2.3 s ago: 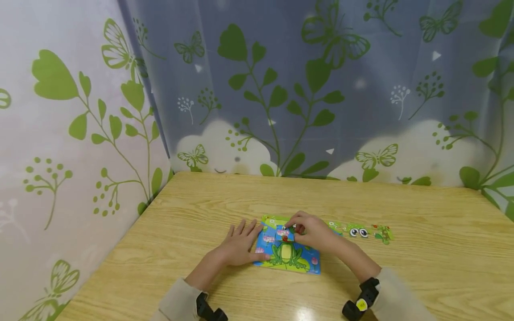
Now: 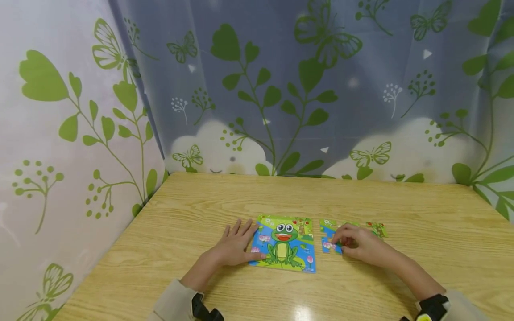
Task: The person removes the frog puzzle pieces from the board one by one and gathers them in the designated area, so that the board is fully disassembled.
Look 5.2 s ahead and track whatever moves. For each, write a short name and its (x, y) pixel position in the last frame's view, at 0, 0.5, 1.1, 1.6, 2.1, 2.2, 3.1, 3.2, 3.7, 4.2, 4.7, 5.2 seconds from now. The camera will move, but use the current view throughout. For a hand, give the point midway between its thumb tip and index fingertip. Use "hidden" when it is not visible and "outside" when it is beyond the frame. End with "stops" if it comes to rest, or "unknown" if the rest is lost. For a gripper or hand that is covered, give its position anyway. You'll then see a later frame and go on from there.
frog mouth puzzle piece: (283, 240) (283, 240) (283, 240) (284, 239) (284, 238) (284, 238) (307, 236) (313, 237) (340, 240) (357, 245) stops
right hand: (332, 242) (323, 236) (287, 235) (281, 237) (282, 236) (282, 236) (305, 233) (310, 234) (336, 237) (353, 242) (354, 246) (355, 247)

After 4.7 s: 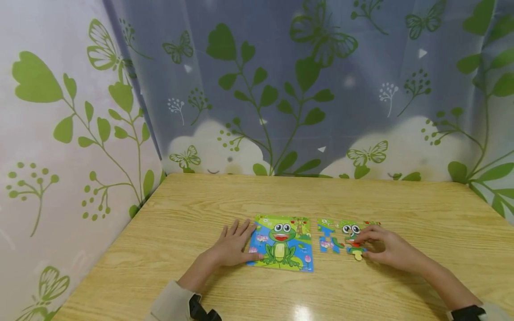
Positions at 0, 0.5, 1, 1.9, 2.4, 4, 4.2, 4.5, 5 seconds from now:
blue puzzle piece with green top: (302, 242) (302, 242) (302, 242) (302, 242) (303, 241) (303, 240) (303, 239) (309, 238) (336, 238)
right hand: (352, 245) (352, 246) (352, 245) (307, 236) (294, 237) (294, 237) (295, 236) (302, 234) (330, 234)

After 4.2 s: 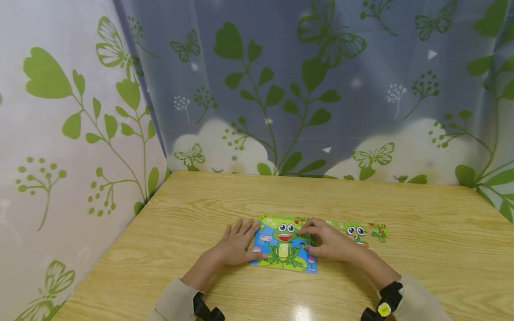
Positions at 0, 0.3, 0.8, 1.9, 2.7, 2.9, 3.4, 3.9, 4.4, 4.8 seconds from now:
blue puzzle piece with green top: (308, 240) (313, 238) (340, 239) (385, 250) stops
right hand: (299, 236) (306, 235) (334, 235) (378, 246) (378, 249) (378, 249) (378, 249) (356, 238) (305, 235) (273, 237)

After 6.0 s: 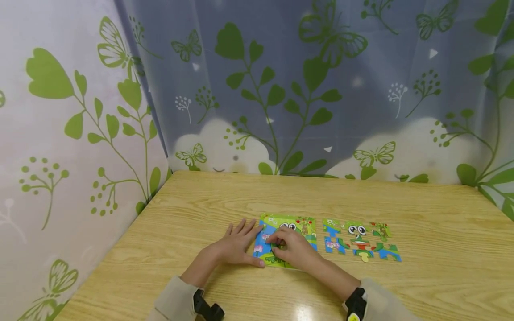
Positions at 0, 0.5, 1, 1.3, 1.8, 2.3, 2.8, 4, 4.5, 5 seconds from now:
corner puzzle piece with lotus and frog foot: (264, 253) (267, 249) (290, 249) (313, 250) (337, 263) (338, 270) stops
right hand: (269, 243) (270, 241) (290, 239) (311, 241) (334, 255) (336, 260) (336, 262) (334, 258) (295, 248) (287, 247)

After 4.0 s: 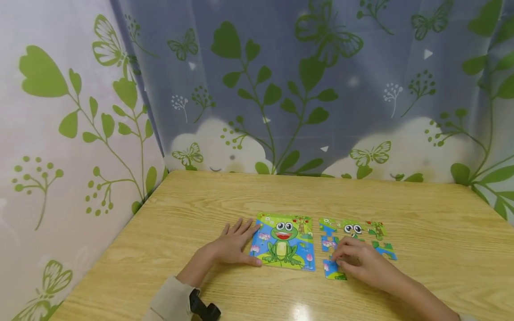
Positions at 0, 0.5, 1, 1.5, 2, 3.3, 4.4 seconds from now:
frog belly puzzle piece: (281, 254) (281, 254) (281, 254) (281, 253) (282, 250) (352, 257) (364, 268)
right hand: (330, 257) (292, 247) (284, 246) (285, 246) (286, 245) (354, 252) (365, 267)

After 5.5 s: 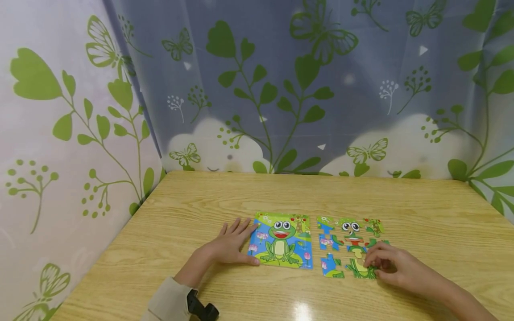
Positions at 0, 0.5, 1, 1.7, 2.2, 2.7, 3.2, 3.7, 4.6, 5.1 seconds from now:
corner puzzle piece with lotus bud: (302, 258) (302, 258) (302, 258) (302, 258) (302, 255) (302, 255) (304, 252) (329, 249) (386, 263) (392, 271)
right hand: (362, 264) (360, 259) (316, 247) (295, 251) (293, 251) (294, 250) (298, 246) (326, 244) (378, 258) (386, 267)

